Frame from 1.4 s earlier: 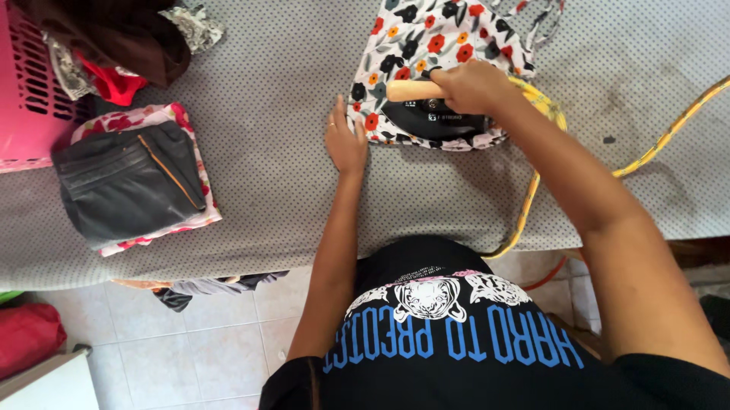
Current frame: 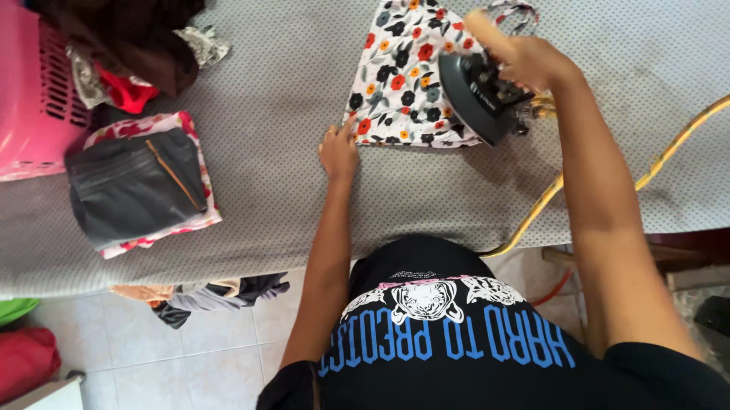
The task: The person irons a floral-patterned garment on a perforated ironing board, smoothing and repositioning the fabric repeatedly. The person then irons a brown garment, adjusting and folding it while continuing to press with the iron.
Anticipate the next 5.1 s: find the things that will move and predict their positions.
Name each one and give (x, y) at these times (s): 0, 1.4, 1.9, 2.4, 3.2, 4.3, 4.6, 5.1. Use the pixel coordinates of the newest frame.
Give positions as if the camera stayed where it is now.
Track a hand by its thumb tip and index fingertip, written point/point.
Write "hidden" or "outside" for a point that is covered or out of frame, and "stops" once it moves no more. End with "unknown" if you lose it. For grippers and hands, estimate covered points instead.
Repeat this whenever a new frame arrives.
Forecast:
black iron with wooden handle: (485, 89) (586, 79) (586, 79) (586, 79) (494, 73) (454, 65) (437, 78) (418, 78)
white floral shorts: (413, 77) (441, 97) (433, 128) (441, 85) (435, 86) (419, 94) (425, 121) (472, 65)
left hand: (352, 137)/(353, 118) (355, 124)/(357, 112) (363, 56)/(364, 57) (389, 14)/(372, 6) (415, 101)/(412, 81) (388, 101)/(373, 90) (388, 104)/(378, 106) (383, 105)/(374, 111)
right hand: (504, 74)/(502, 65) (547, 134)/(543, 120) (533, 88)/(535, 78) (566, 40)/(604, 4) (514, 85)/(525, 74) (466, 58)/(477, 38) (450, 69)/(461, 52) (425, 69)/(431, 48)

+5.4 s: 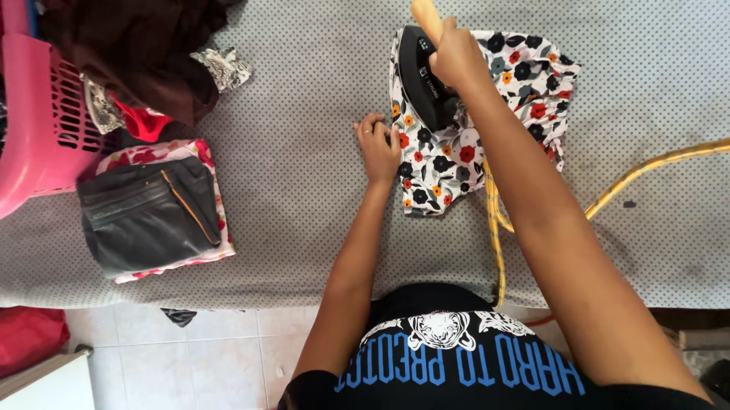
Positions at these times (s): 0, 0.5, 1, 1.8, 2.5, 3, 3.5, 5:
black iron with wooden handle: (428, 75) (422, 84) (424, 119) (427, 123) (503, 169) (553, 176) (649, 152) (649, 152)
white floral shorts: (468, 139) (462, 140) (489, 105) (490, 108) (455, 117) (456, 113) (451, 109) (472, 73)
left hand: (396, 128)/(387, 134) (407, 139)/(396, 145) (410, 159)/(399, 164) (400, 179)/(391, 182) (399, 189)/(412, 162) (396, 191)/(407, 174) (392, 171)/(409, 157) (434, 116)/(425, 88)
right hand: (437, 55)/(451, 31) (431, 60)/(439, 36) (439, 100)/(450, 73) (438, 107)/(445, 78) (519, 158)/(533, 142) (576, 171)/(590, 155) (573, 146)/(587, 118) (581, 103)/(617, 77)

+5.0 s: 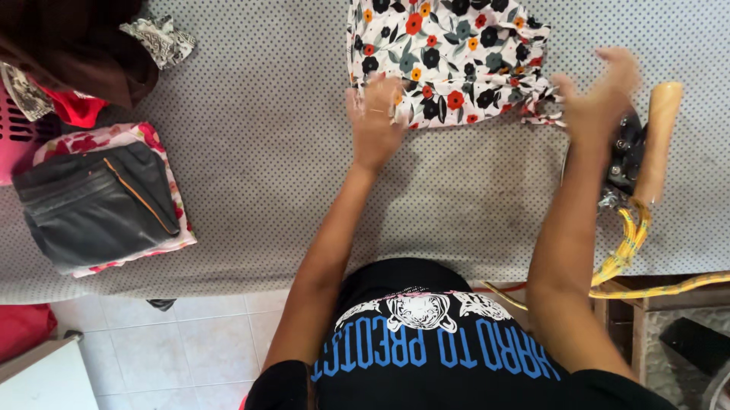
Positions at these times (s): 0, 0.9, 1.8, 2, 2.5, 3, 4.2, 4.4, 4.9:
black iron with wooden handle: (631, 150) (428, 160) (387, 129) (384, 123) (439, 135) (485, 132) (454, 126) (459, 113) (442, 115)
white floral shorts: (447, 64) (437, 67) (440, 60) (436, 58) (430, 61) (426, 62) (419, 64) (417, 67) (427, 53)
left hand: (407, 111)/(396, 81) (364, 126)/(353, 131) (356, 123)/(348, 124) (355, 122)/(340, 110) (355, 124)/(353, 95) (365, 118)/(348, 89) (370, 124)/(363, 96) (370, 123)/(363, 96) (380, 104)/(362, 79)
right hand: (563, 93)/(603, 67) (437, 150)/(459, 146) (391, 115)/(409, 100) (392, 110)/(410, 96) (450, 123)/(470, 116) (500, 118)/(523, 118) (468, 120)/(493, 118) (472, 95)/(498, 95) (456, 105)/(479, 99)

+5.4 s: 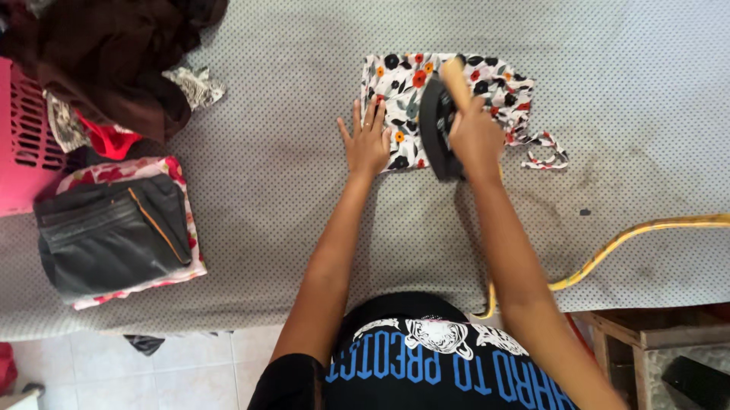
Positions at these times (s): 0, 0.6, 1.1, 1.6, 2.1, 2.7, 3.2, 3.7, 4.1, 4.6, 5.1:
black iron with wooden handle: (444, 123) (442, 104) (448, 143) (520, 212) (602, 149) (629, 168) (629, 168) (629, 168) (629, 168) (629, 168) (604, 168)
white floral shorts: (428, 100) (417, 103) (437, 101) (441, 121) (424, 92) (453, 104) (423, 98) (420, 96) (418, 101) (457, 113) (441, 116)
left hand: (389, 131)/(381, 102) (383, 126)/(371, 100) (371, 126)/(355, 115) (372, 132)/(356, 123) (451, 162)/(446, 128) (423, 138)/(408, 114) (371, 105)/(393, 115) (367, 103)/(373, 112) (418, 131)/(368, 103) (418, 103)/(437, 60) (408, 147)/(397, 147)
right hand: (461, 113)/(478, 106) (454, 93)/(472, 79) (462, 133)/(475, 122) (541, 212)/(546, 193) (591, 140)/(620, 118) (506, 91)/(515, 82) (392, 130)/(397, 104) (407, 114)/(398, 93) (435, 70)/(448, 36) (509, 151)/(532, 134) (616, 157)/(645, 152)

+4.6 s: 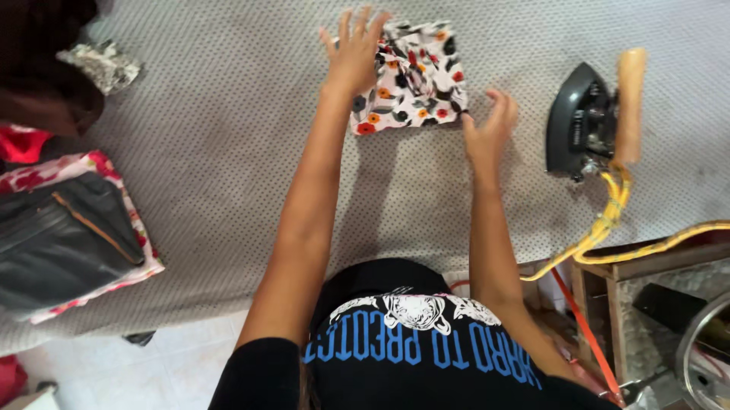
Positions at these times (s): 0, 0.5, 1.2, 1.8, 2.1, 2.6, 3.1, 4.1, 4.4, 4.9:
black iron with wooden handle: (592, 121) (574, 123) (409, 148) (377, 149) (372, 136) (400, 139) (444, 138) (496, 158) stops
white floral shorts: (411, 77) (390, 88) (377, 94) (384, 88) (386, 91) (377, 100) (391, 96) (386, 120) (351, 166) (175, 234)
left hand: (366, 69)/(379, 16) (361, 122)/(349, 122) (350, 131)/(343, 133) (346, 131)/(342, 131) (344, 130)/(341, 132) (347, 133)/(342, 134) (349, 129)/(342, 131) (356, 112)/(354, 126) (345, 163)/(340, 144) (186, 210)/(164, 188)
right hand: (471, 115)/(494, 93) (587, 108)/(618, 101) (428, 135)/(440, 123) (387, 123)/(399, 113) (381, 111)/(396, 89) (410, 112)/(425, 97) (455, 114)/(473, 101) (414, 112)/(439, 100) (389, 153)/(388, 144) (237, 209)/(228, 179)

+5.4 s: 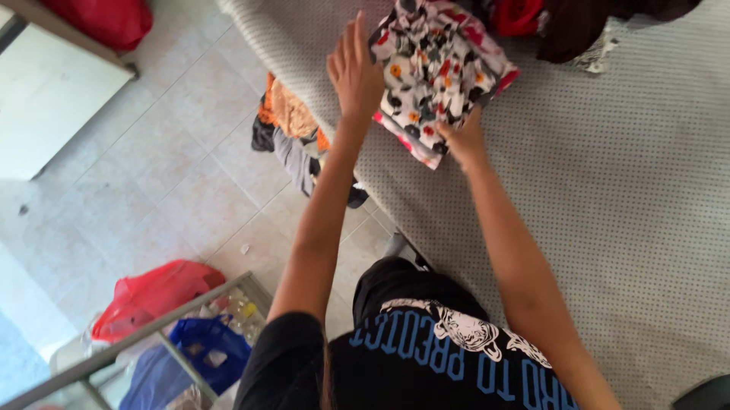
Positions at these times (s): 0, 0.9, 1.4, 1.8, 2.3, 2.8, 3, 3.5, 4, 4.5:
white floral shorts: (433, 71) (403, 49) stops
dark brown shorts: (582, 23) outside (569, 106) (660, 205) outside outside outside outside outside outside
left hand: (381, 63)/(366, 17) (506, 71)/(499, 47) (534, 122)/(513, 94) (572, 226)/(630, 226) outside (681, 257)/(651, 231) (623, 234)/(623, 200) (705, 185)/(727, 193) (673, 217)/(699, 201) (711, 163)/(721, 145)
right hand: (437, 118)/(465, 89) (551, 57)/(564, 73) (510, 205)/(523, 215) (580, 263)/(648, 253) (699, 346)/outside (690, 349)/(715, 346) outside outside outside outside

